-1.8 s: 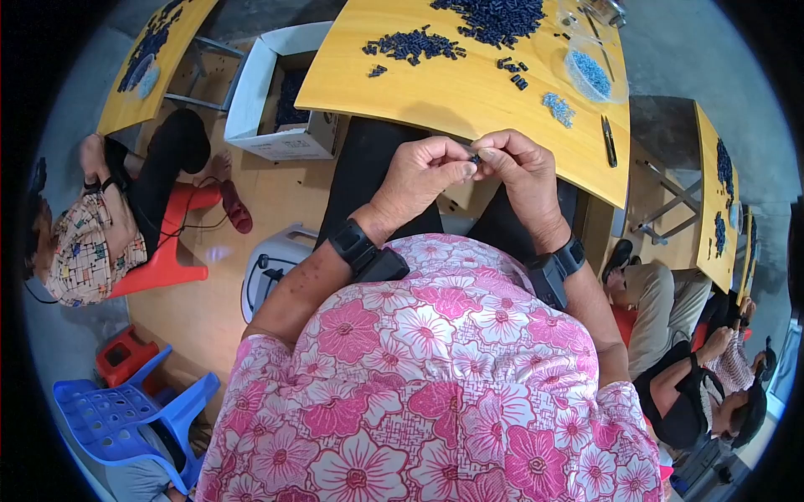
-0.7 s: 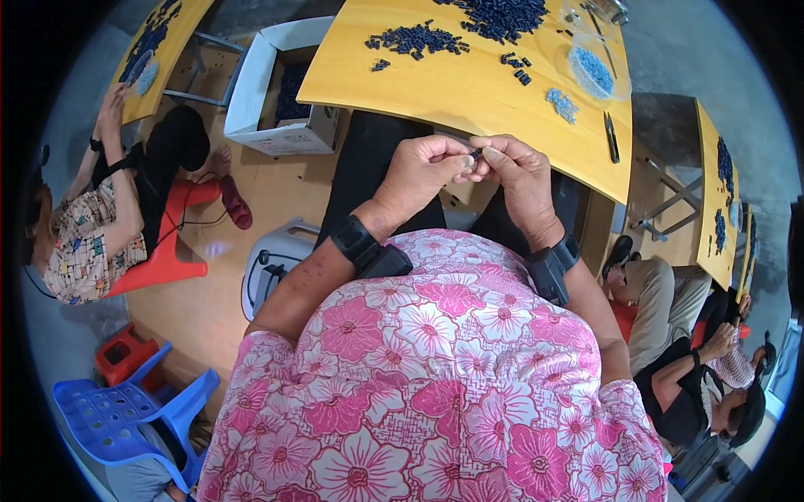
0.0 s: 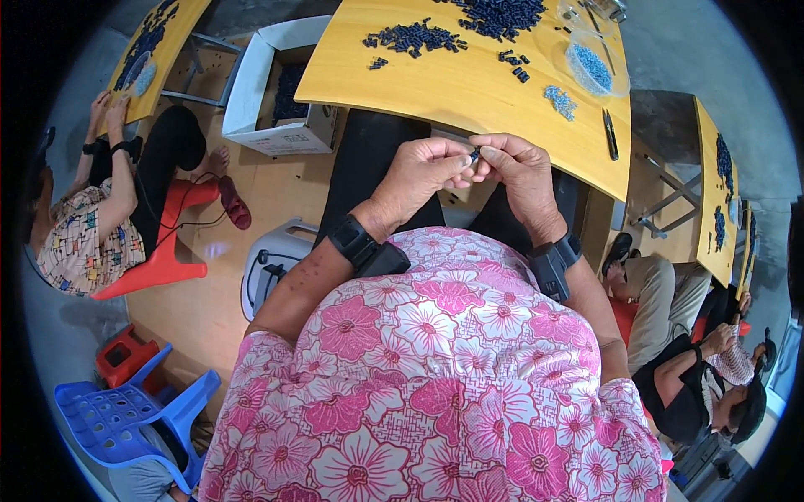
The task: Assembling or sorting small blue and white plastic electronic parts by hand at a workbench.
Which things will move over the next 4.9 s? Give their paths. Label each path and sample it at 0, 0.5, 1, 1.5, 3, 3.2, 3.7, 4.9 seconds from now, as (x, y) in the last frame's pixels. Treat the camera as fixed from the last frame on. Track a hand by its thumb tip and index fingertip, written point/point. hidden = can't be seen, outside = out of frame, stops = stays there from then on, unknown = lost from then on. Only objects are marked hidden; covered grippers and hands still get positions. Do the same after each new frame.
left hand: (466, 158)/(473, 165) (467, 162)/(471, 168) (465, 151)/(471, 154) (464, 151)/(469, 148) (491, 175)/(490, 132) stops
right hand: (485, 153)/(472, 142) (482, 160)/(474, 146) (489, 152)/(476, 138) (497, 145)/(479, 148) (482, 166)/(476, 143) (481, 168)/(476, 142) (477, 170)/(471, 144) (483, 164)/(476, 140)

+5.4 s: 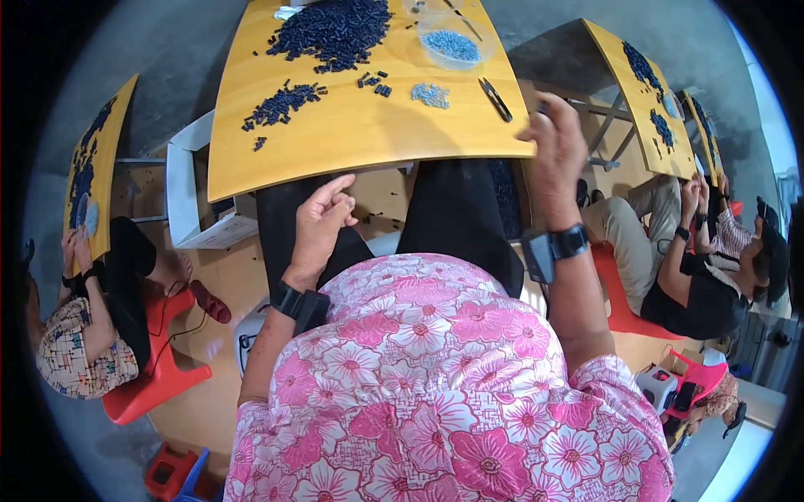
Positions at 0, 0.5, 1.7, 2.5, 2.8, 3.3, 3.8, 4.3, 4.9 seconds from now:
dark blue cylindrical plastic housing: hidden hidden (399, 98) (374, 171) (377, 178) (378, 184) (371, 196) stops
left hand: (351, 200)/(352, 177) (354, 203)/(358, 186) (365, 200)/(373, 184) (365, 178)/(375, 173) (373, 185)/(381, 182) (373, 190)/(381, 187) (368, 202)/(372, 199) stops
right hand: (537, 120)/(537, 102) (551, 167)/(557, 155) (400, 105)/(405, 96) (380, 182)/(376, 165) (384, 192)/(373, 168) (383, 189)/(376, 179) (431, 140)/(429, 134) (459, 118)/(458, 115) (461, 118)/(459, 115)

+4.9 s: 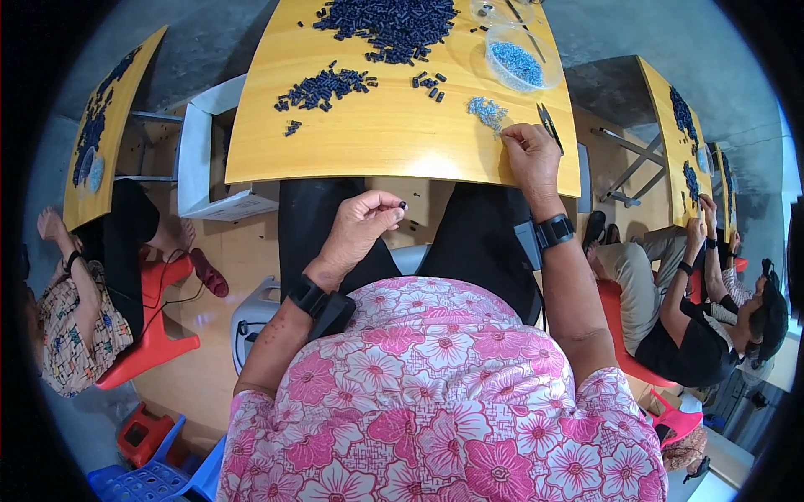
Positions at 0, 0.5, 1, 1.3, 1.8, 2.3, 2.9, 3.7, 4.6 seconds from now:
tiny light blue plastic insert: (500, 132) (497, 135) (465, 143) (469, 145) (467, 149) (444, 168) (414, 194) (409, 206) hidden
right hand: (509, 138)/(508, 134) (502, 144)/(504, 137) (473, 149)/(472, 143) (475, 148)/(474, 143) (478, 154)/(475, 150) (479, 155)/(477, 150) (421, 195)/(418, 183) (419, 208)/(415, 199) (423, 208)/(414, 203)

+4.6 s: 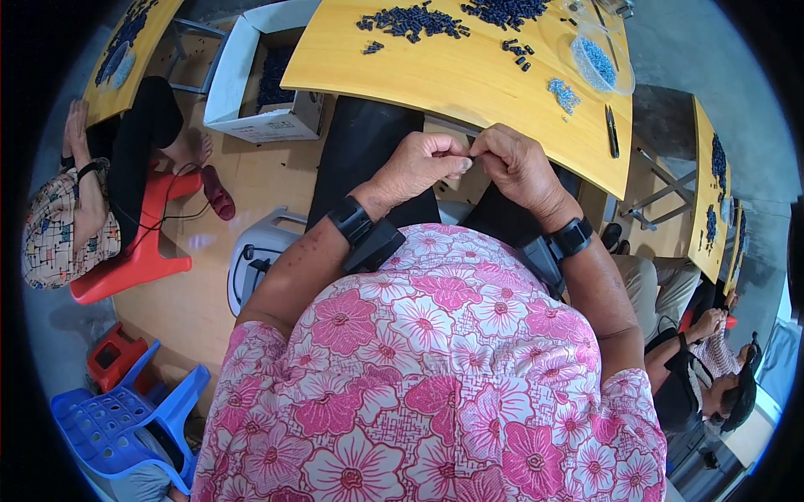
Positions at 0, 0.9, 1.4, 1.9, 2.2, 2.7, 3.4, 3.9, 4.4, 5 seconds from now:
dark blue cylindrical plastic housing: (471, 157) (467, 149) (466, 151) (461, 154) (465, 147) (471, 148) (469, 147) (465, 149) stops
small dark blue plastic plug: hidden hidden hidden hidden hidden (469, 38) (475, 79) (475, 82) (472, 84) (479, 97)
right hand: (486, 163)/(480, 155) (481, 156)/(473, 138) (477, 156)/(469, 147) (471, 161)/(467, 150) (484, 111)/(479, 98) (479, 41)/(477, 39) (491, 81)/(484, 78) (491, 88)/(483, 75) (482, 88)/(478, 80) (482, 99)/(483, 91)

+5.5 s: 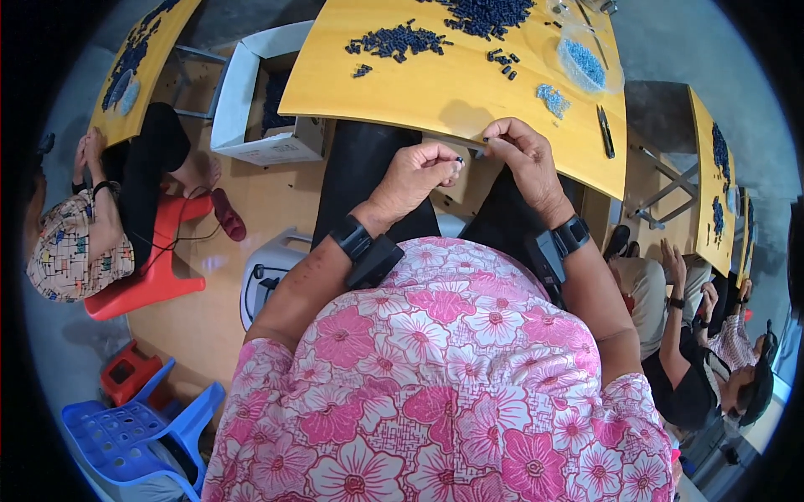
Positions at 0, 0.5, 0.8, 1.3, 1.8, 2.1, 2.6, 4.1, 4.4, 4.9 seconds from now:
dark blue cylindrical plastic housing: (459, 159) (464, 168) (466, 171) (468, 174) (468, 174) (468, 175) (470, 178) (463, 165) stops
small dark blue plastic plug: (485, 141) (474, 158) (473, 164) (473, 169) (473, 169) (472, 168) (471, 170) (466, 165) stops
left hand: (455, 165)/(460, 168) (461, 175)/(462, 174) (461, 179)/(462, 176) (465, 181)/(462, 180) (464, 183)/(462, 181) (464, 183)/(462, 181) (464, 185)/(463, 182) (458, 173)/(463, 172) stops
right hand: (493, 143)/(487, 139) (485, 164)/(479, 152) (482, 167)/(477, 156) (479, 166)/(475, 158) (480, 178)/(475, 158) (479, 175)/(474, 156) (478, 176)/(471, 159) (473, 171)/(467, 160) (470, 173)/(463, 160) (477, 162)/(471, 156)

